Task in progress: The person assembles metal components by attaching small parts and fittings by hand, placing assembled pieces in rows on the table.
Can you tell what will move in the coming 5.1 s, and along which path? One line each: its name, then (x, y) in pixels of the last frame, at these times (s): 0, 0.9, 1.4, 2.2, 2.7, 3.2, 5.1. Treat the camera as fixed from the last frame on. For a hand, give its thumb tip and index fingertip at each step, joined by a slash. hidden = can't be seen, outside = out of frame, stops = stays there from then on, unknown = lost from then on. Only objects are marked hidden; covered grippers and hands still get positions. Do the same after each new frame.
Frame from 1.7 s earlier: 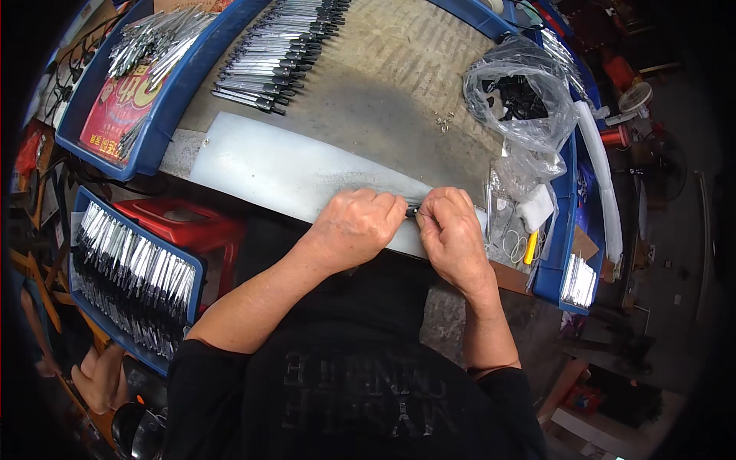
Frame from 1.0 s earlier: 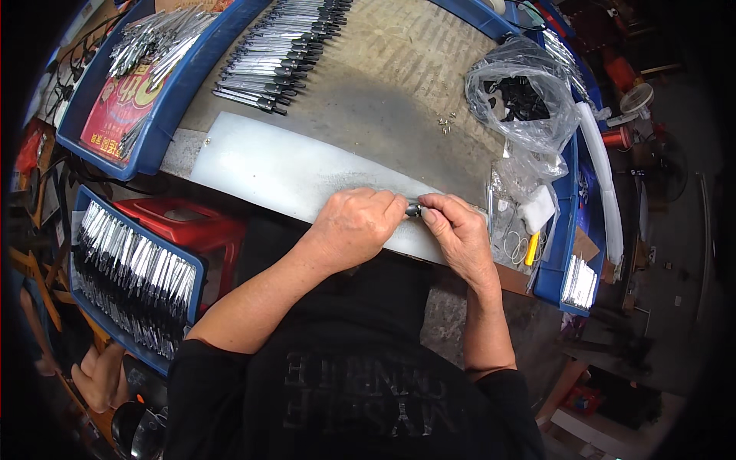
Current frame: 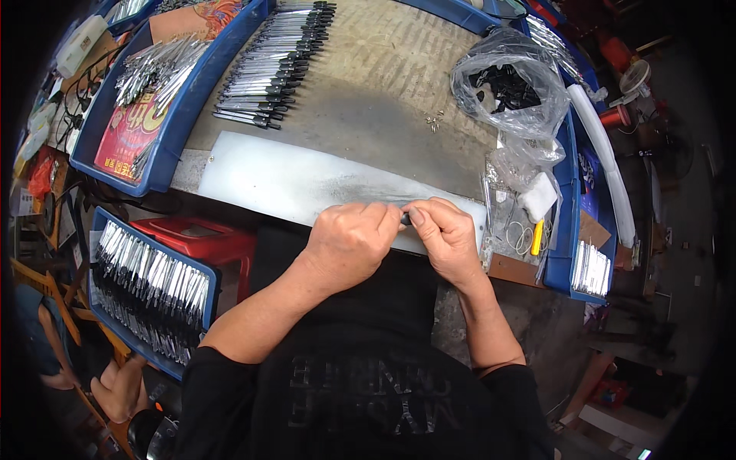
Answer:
bunch of clear pens with black grips: (403, 217) (404, 219) (401, 216) (400, 223) (400, 221) (398, 219) (392, 205)
left hand: (397, 223)/(390, 220) (396, 221)/(391, 218) (394, 220)/(386, 216) (392, 228)/(387, 219) (389, 225)/(384, 221) (389, 225)/(383, 220) (382, 212)/(374, 206)
right hand: (410, 212)/(405, 213) (413, 205)/(403, 213) (410, 208)/(403, 219) (410, 232)/(408, 212) (410, 227)/(412, 214) (405, 214)/(402, 214) (428, 161)/(438, 168)

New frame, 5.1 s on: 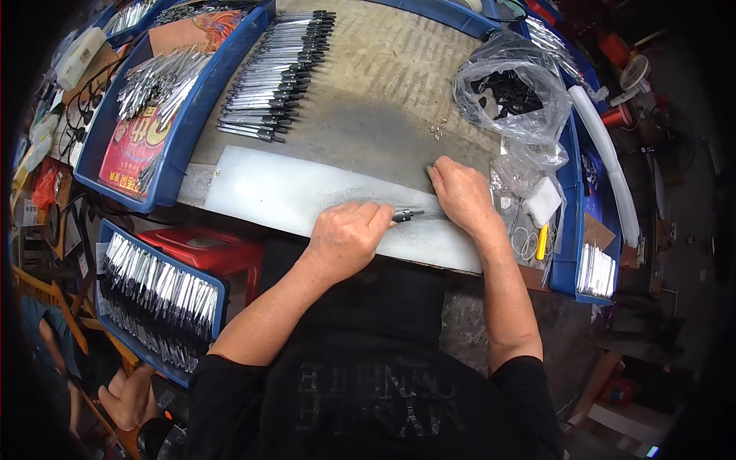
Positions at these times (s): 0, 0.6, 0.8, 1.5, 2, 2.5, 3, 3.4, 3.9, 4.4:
bunch of clear pens with black grips: (398, 215) (397, 218) (403, 235) (403, 241) (404, 231) (394, 218) (392, 214) (392, 205) (393, 207) (396, 213)
left hand: (388, 221)/(381, 216) (389, 224)/(382, 218) (392, 238)/(386, 232) (385, 244)/(386, 235) (391, 233)/(388, 227) (391, 224)/(382, 224) (387, 221)/(383, 221) (383, 211)/(376, 208) (386, 214)/(376, 211) (388, 218)/(380, 210)
right hand: (432, 169)/(443, 176) (423, 221)/(425, 198) (408, 245)/(412, 225) (407, 250)/(417, 231) (410, 241)/(415, 218) (425, 229)/(428, 210) (434, 215)/(435, 202) (445, 180)/(447, 177) (443, 184)/(440, 179) (437, 193)/(441, 191)

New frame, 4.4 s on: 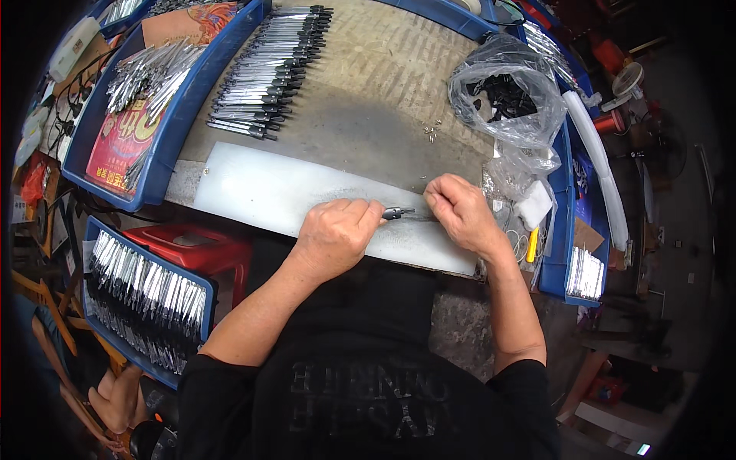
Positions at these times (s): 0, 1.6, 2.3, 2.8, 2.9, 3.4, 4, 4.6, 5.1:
small metal pen tip: hidden (424, 177) (424, 177) (424, 177) (424, 177) (424, 177) (424, 176) (404, 214) (398, 215)
right hand: (431, 195)/(434, 193) (395, 207)/(395, 209) (393, 208)/(398, 221) (394, 204)/(404, 219) (393, 207)/(403, 221) (407, 201)/(411, 211) (430, 179)/(429, 174) (411, 215)/(417, 213) (405, 218)/(414, 218)

